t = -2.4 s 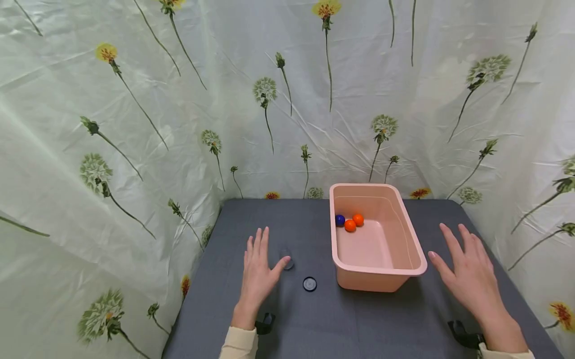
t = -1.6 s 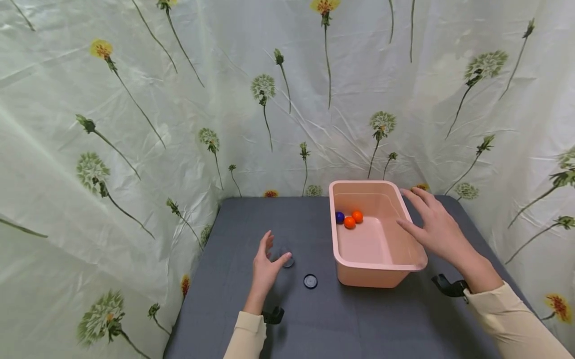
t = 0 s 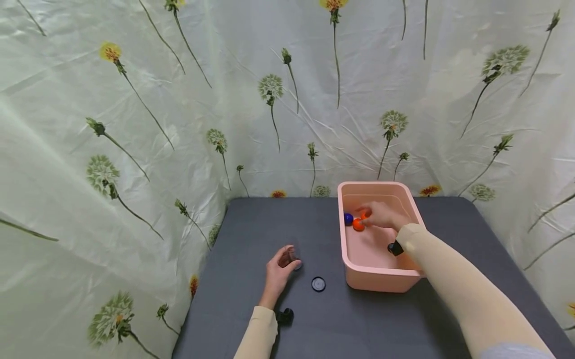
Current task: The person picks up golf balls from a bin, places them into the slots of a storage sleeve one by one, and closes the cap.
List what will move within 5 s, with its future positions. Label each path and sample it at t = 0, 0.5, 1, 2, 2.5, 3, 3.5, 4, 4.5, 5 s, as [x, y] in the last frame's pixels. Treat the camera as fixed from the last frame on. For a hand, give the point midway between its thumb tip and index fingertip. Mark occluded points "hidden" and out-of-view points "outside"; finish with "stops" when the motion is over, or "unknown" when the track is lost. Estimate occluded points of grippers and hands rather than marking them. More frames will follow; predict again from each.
clear plastic storage sleeve: [294, 257] [295, 256] [295, 254] [300, 249] [301, 247] [303, 245] [307, 244] [309, 245] [313, 246] [314, 245]
orange golf ball: [358, 224] [358, 225] [361, 233] [366, 230] [366, 230] [362, 222] [348, 227] [336, 231] [331, 234] [309, 250]
left hand: [293, 256] [294, 256] [298, 255] [302, 252] [301, 250] [304, 246] [307, 246] [310, 246] stops
right hand: [356, 218] [356, 224] [360, 233] [364, 233] [363, 235] [360, 226] [344, 232] [331, 235] [326, 238] [323, 240]

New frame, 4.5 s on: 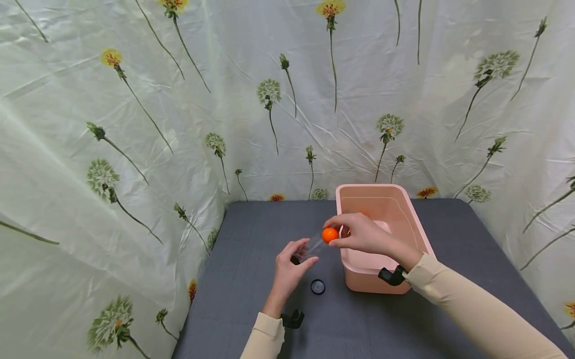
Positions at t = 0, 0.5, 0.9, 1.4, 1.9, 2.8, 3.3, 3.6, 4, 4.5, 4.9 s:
clear plastic storage sleeve: [312, 247] [313, 246] [312, 246] [308, 247] [305, 246] [302, 243] stops
orange golf ball: [330, 235] [309, 251] [298, 258] [296, 258] [294, 257] [291, 254] stops
orange golf ball: [365, 220] [365, 220] [365, 220] [365, 220] [365, 220] [365, 220] [365, 220] [363, 219] [363, 226] [357, 232] [357, 234]
left hand: [312, 251] [312, 252] [310, 252] [307, 250] [304, 250] [301, 246] stops
right hand: [325, 240] [322, 241] [323, 241] [328, 234] [336, 225] [350, 214] [359, 221] [361, 223] [362, 226] [356, 237] [356, 239]

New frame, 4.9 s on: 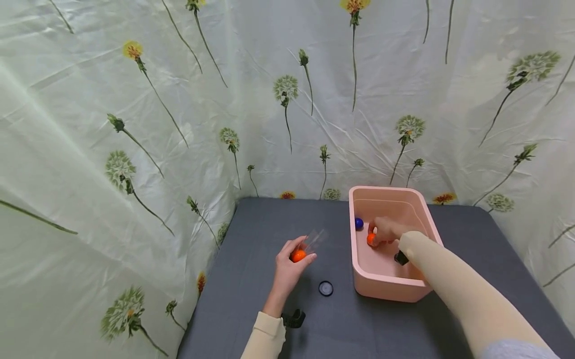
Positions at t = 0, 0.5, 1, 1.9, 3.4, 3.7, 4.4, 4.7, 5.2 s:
clear plastic storage sleeve: [309, 245] [309, 245] [308, 245] [311, 247] [321, 253] stops
orange golf ball: [299, 256] [299, 256] [299, 257] [302, 259] [309, 263] stops
orange golf ball: [372, 239] [374, 238] [374, 237] [373, 234] [350, 238] [347, 239] [325, 255] [321, 257] [319, 256]
left hand: [309, 248] [309, 248] [308, 249] [311, 251] [320, 256] stops
right hand: [369, 242] [371, 243] [371, 241] [369, 237] [346, 242] [342, 243] [337, 247] [338, 245] [348, 234]

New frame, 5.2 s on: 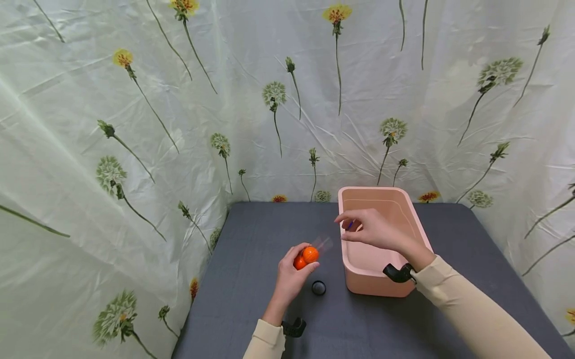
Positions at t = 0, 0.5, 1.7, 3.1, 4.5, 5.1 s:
clear plastic storage sleeve: [314, 253] [312, 253] [302, 250] [308, 252] stops
blue golf ball: [348, 224] [348, 224] [348, 224] [356, 232] [361, 225] [348, 234]
right hand: [337, 232] [346, 214] [347, 226] [354, 238] [355, 230] [342, 239]

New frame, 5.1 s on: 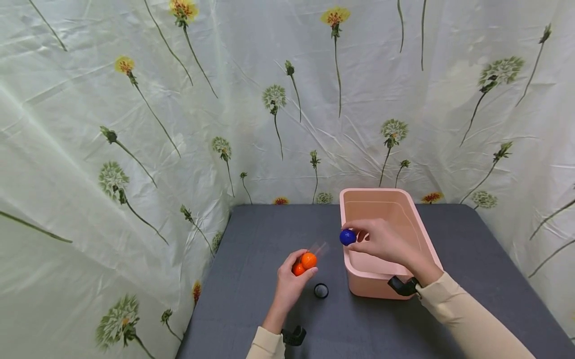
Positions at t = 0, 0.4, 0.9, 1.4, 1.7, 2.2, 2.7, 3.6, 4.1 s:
clear plastic storage sleeve: [310, 258] [312, 261] [313, 262] [310, 263] [304, 262] [290, 260] [282, 259] [285, 263] [286, 265]
orange golf ball: [298, 269] [300, 271] [301, 272] [298, 272] [293, 272] [283, 271] [277, 271] [278, 275] [280, 276]
orange golf ball: [308, 260] [311, 263] [311, 264] [309, 264] [303, 263] [290, 261] [282, 260] [284, 264] [286, 266]
blue golf ball: [348, 236] [338, 246] [331, 249] [320, 255] [313, 253] [297, 248] [285, 248] [290, 252] [292, 255]
left hand: [311, 262] [313, 264] [313, 266] [312, 266] [306, 264] [291, 261] [282, 260] [285, 265] [286, 267]
right hand: [343, 242] [334, 249] [326, 254] [325, 257] [322, 261] [307, 290] [309, 301] [317, 294] [315, 295]

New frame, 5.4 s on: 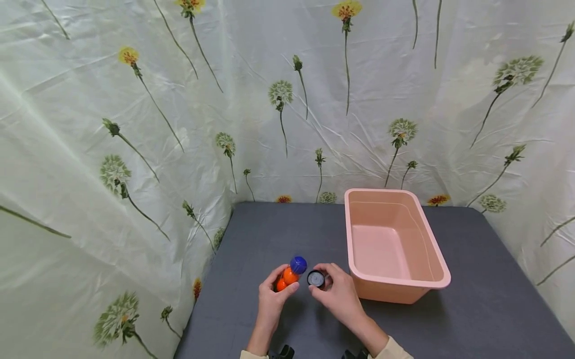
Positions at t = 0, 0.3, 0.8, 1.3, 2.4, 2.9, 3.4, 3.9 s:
clear plastic storage sleeve: [291, 274] [291, 276] [292, 279] [298, 281] [302, 281] [301, 278] [306, 280] [305, 272]
black round cap: [316, 279] [316, 275] [318, 271] [320, 271] [322, 271] [321, 268] [321, 269] [308, 258]
orange golf ball: [282, 284] [282, 286] [283, 287] [287, 289] [289, 289] [288, 286] [296, 288] [304, 282]
orange golf ball: [290, 275] [291, 277] [292, 280] [298, 282] [302, 282] [300, 279] [305, 281] [305, 275]
blue golf ball: [298, 264] [299, 267] [302, 270] [309, 274] [312, 275] [311, 272] [312, 272] [306, 266]
left hand: [290, 275] [292, 277] [293, 280] [300, 283] [303, 283] [304, 280] [308, 282] [307, 272]
right hand: [309, 281] [309, 277] [309, 272] [310, 274] [312, 274] [312, 270] [311, 270] [327, 273]

